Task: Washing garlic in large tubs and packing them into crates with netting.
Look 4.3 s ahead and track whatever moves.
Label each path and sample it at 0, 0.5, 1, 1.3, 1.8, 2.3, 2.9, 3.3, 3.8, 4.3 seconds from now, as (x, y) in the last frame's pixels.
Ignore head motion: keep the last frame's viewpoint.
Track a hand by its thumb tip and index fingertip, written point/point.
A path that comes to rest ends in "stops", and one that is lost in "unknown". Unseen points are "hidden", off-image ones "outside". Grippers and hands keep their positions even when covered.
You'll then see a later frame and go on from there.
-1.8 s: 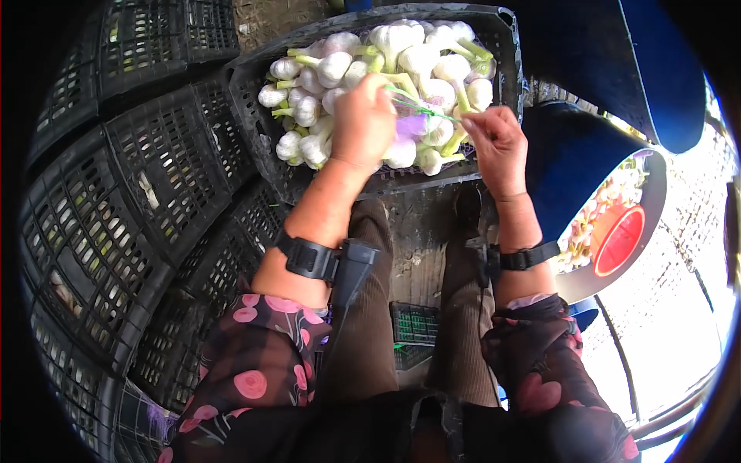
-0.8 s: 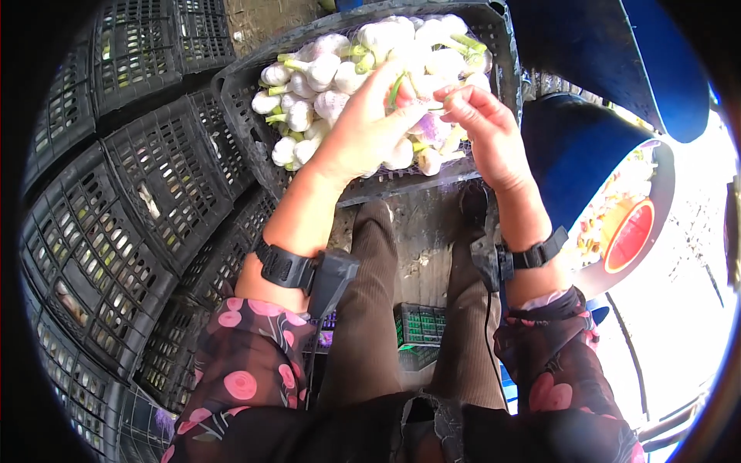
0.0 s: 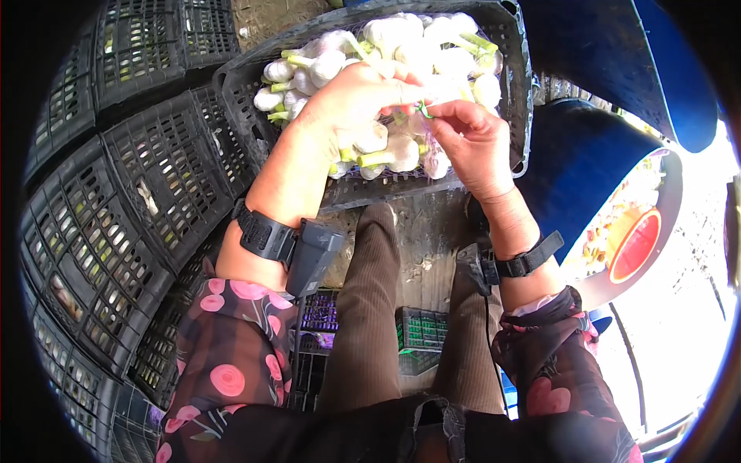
black crate of netted garlic: (376, 98) (376, 98) (376, 98) (380, 102) (426, 328) outside (172, 457) (173, 446) (163, 438) (163, 441)
green drawstring: (423, 109) (433, 93) (414, 108) (394, 106) (447, 284) outside outside outside outside outside
left hand: (414, 92)/(423, 90) (417, 82)/(419, 75) (331, 125)/(324, 109) (276, 148)/(271, 140) (301, 317)/(295, 305) outside (127, 408)/(120, 402) (125, 403)/(115, 392) (114, 399)/(108, 390) (105, 395)/(99, 386)
right hand: (433, 123)/(430, 115) (438, 97)/(427, 88) (488, 111)/(484, 97) (518, 79)/(519, 92) (603, 293)/(600, 296) unknown

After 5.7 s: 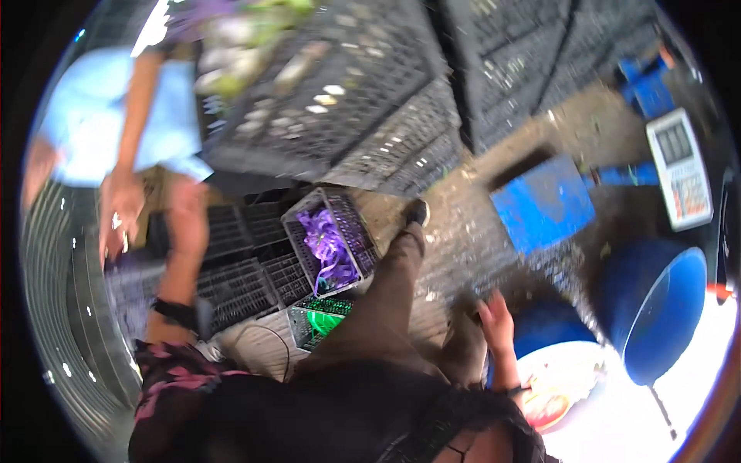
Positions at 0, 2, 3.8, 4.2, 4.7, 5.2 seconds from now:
black crate lined with purple netting: (133, 295) (244, 322) (548, 215) (551, 221) stops
red plastic colander: (546, 410) (546, 410) (546, 410) (539, 403) outside (420, 409)
left hand: (185, 195)/(184, 184) (194, 309)/(198, 290) (450, 175)/(455, 177) (426, 193)/(427, 193) (511, 373)/(511, 373) (456, 413)/(455, 415)
right hand: (477, 307)/(492, 292) (471, 391)/(476, 379) (541, 383)/(535, 382) (524, 396)/(526, 391) (398, 462)/outside (398, 402)/(397, 408)

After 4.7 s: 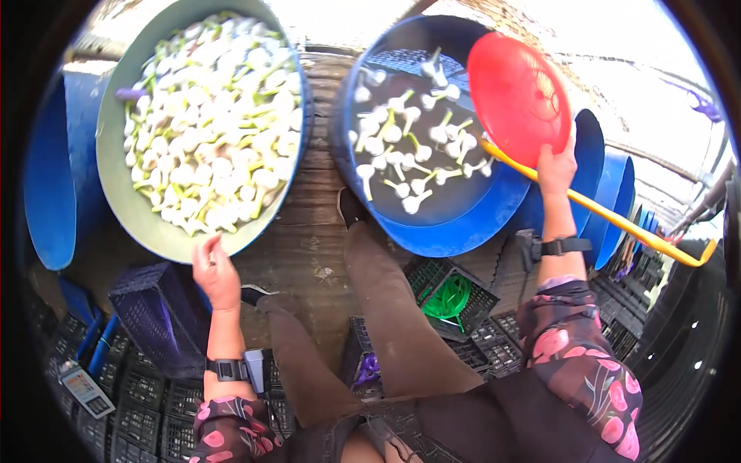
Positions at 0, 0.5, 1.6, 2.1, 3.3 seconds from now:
red plastic colander: (519, 102) (427, 176) (410, 94) (427, 149) (124, 347)
large batch of garlic bulbs: (408, 141) (404, 140) (404, 79) (410, 139) (159, 347)
left hand: (216, 244)/(218, 238) (359, 177)/(366, 168) (324, 221)/(330, 214) (270, 277)/(273, 265) (215, 327)/(199, 323)
right hand: (547, 141)/(567, 122) (447, 204)/(462, 185) (432, 131)/(436, 116) (456, 198)/(459, 175) (129, 323)/(112, 338)

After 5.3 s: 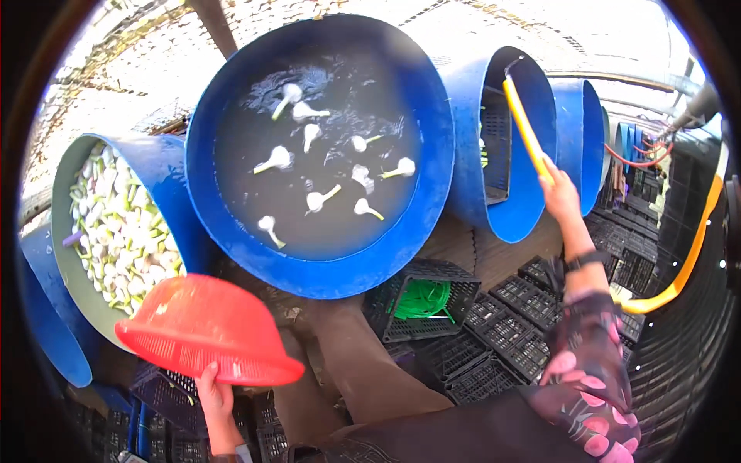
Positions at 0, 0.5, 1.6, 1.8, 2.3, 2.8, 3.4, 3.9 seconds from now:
red plastic colander: (211, 332) (339, 236) (279, 195) (279, 204) (318, 218) (247, 221) (172, 444) (113, 394)
yellow hose: (542, 164) (582, 240) stops
small batch of garlic bulbs: (318, 156) (318, 156) (268, 201) (265, 212) (290, 227) (204, 227) hidden hidden
left hand: (212, 370)/(202, 345) (301, 310)/(291, 280) (268, 336)/(267, 324) (263, 341)/(262, 328) (271, 298)/(263, 276) (256, 335)/(231, 317) (179, 400)/(170, 395) (178, 393)/(160, 386)
right hand: (543, 181)/(548, 157) (403, 260)/(397, 253) (314, 185)/(306, 153) (315, 200)/(304, 167) (374, 216)/(361, 193) (318, 268)/(312, 245) (180, 430)/(169, 443) (151, 392)/(133, 381)

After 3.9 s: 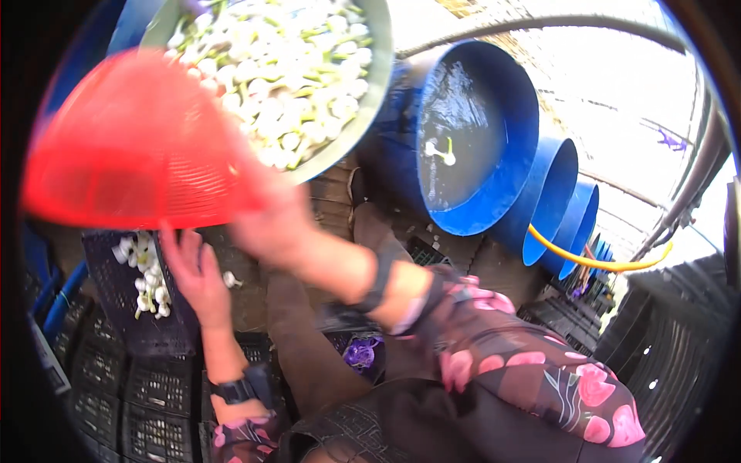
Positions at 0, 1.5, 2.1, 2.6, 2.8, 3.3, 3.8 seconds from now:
red plastic colander: (139, 148) (464, 178) (525, 139) (470, 106) (476, 115) (453, 151) (434, 146)
handful of garlic bulbs: (440, 152) (547, 122) (541, 131) (464, 159) (459, 159) (479, 151) (500, 126)
left hand: (200, 250)/(175, 228) (466, 176)/(476, 150) (472, 179)/(473, 174) (437, 197)/(436, 192) (438, 197)/(435, 194) (439, 193)/(437, 189) (437, 159)/(436, 129)
right hand: (229, 194)/(226, 151) (485, 218)/(482, 209) (530, 172)/(547, 158) (488, 127)/(482, 105) (487, 141)/(490, 119) (470, 167)/(469, 160) (462, 180)/(460, 169)

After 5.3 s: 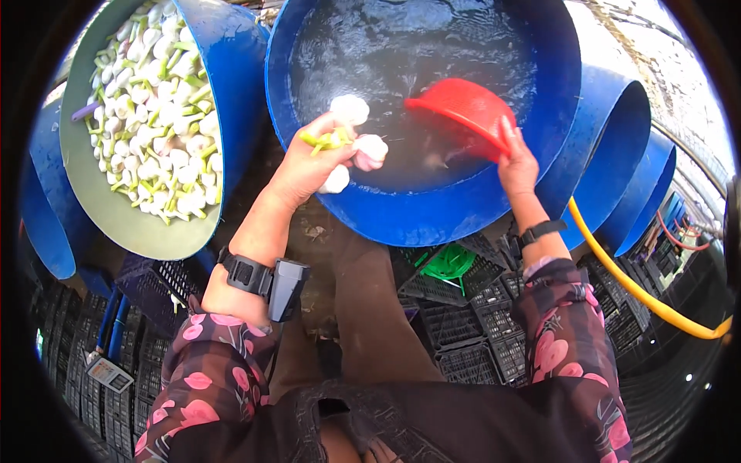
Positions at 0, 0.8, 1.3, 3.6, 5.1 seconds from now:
red plastic colander: (461, 119) (422, 133) (475, 124) (446, 180) (220, 83)
handful of garlic bulbs: (346, 142) (245, 228) (139, 297) hidden hidden
left hand: (356, 144)/(351, 136) (246, 238)/(238, 221) (144, 293)/(138, 292) (227, 287)/(228, 280) (146, 167)/(141, 170)
right hand: (507, 150)/(504, 116) (459, 185)/(465, 166) (493, 188)/(495, 178) (490, 247)/(524, 241) (224, 118)/(229, 117)

